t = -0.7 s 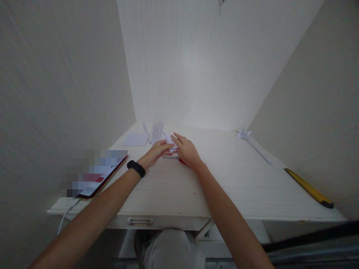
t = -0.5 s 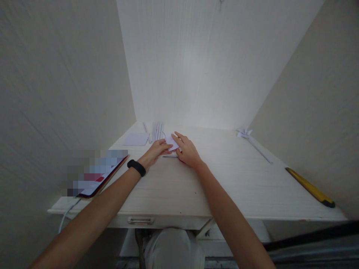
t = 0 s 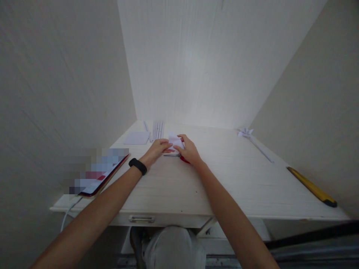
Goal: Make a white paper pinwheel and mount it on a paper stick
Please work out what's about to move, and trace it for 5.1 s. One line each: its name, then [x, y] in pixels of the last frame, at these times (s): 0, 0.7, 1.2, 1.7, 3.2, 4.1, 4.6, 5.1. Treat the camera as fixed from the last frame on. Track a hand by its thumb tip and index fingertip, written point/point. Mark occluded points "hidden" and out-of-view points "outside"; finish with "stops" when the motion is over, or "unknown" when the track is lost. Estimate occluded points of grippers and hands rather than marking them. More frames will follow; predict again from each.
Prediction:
right hand: [175, 146]/[177, 137] [179, 144]/[179, 140] [180, 142]/[179, 140] [184, 137]/[183, 138] [185, 137]/[185, 140] [181, 140]/[182, 143] [185, 138]/[184, 140] [185, 138]/[184, 140]

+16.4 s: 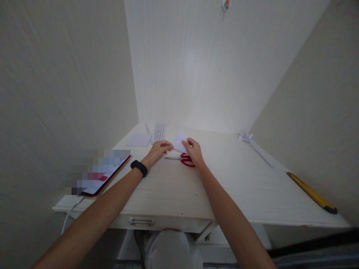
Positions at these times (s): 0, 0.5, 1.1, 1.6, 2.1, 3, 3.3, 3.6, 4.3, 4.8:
white paper square: [179, 141] [182, 143] [183, 147] [184, 148] [184, 150] stops
left hand: [173, 147]/[173, 148] [176, 149]/[175, 150] [175, 151]/[175, 151] [176, 152]/[175, 153] [176, 153]/[176, 154] [177, 152]/[176, 154] [178, 153]/[177, 154] [178, 153]/[176, 154] [179, 155]/[177, 156] [179, 155]/[178, 157]
right hand: [184, 141]/[184, 146] [187, 139]/[185, 145] [187, 139]/[186, 142] [188, 139]/[186, 142] [189, 139]/[187, 143] [187, 140]/[188, 146] [188, 138]/[187, 143] [188, 138]/[188, 142] [189, 137]/[188, 141] [192, 138]/[190, 140]

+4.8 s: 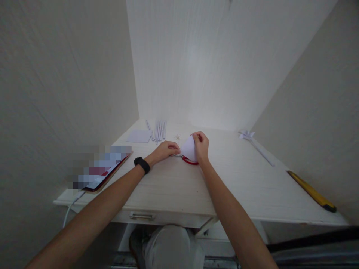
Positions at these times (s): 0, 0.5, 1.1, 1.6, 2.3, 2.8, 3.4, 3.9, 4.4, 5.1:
white paper square: [188, 147] [187, 143] [177, 134] [178, 134] [178, 133] [173, 137] [175, 141] [177, 141] [180, 142] [182, 140]
left hand: [181, 152]/[180, 153] [178, 147]/[177, 148] [171, 138]/[171, 140] [171, 138]/[171, 140] [176, 138]/[176, 138] [174, 140]/[174, 134] [178, 143]/[177, 139] [177, 142]/[177, 139] [179, 144]/[179, 138] [176, 144]/[179, 137]
right hand: [194, 134]/[192, 137] [194, 134]/[192, 136] [182, 142]/[184, 134] [181, 143]/[183, 133] [183, 139]/[182, 134] [184, 138]/[181, 134] [183, 139]/[182, 141] [184, 138]/[184, 143] [183, 139]/[183, 137] [187, 139]/[186, 136]

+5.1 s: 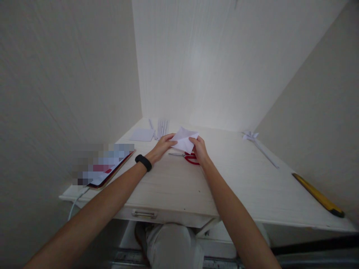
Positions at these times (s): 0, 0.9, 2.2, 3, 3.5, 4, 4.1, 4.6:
white paper square: [185, 140] [181, 145] [178, 138] [180, 139] [179, 138] [177, 140] stops
left hand: [178, 144]/[181, 136] [181, 140]/[184, 141] [176, 136]/[174, 138] [177, 137]/[176, 139] [175, 137]/[174, 136] [175, 136]/[172, 136] stops
right hand: [189, 139]/[189, 136] [186, 139]/[184, 138] [186, 138]/[184, 142] [188, 136]/[188, 143] [188, 137]/[187, 143] [185, 138]/[185, 144] stops

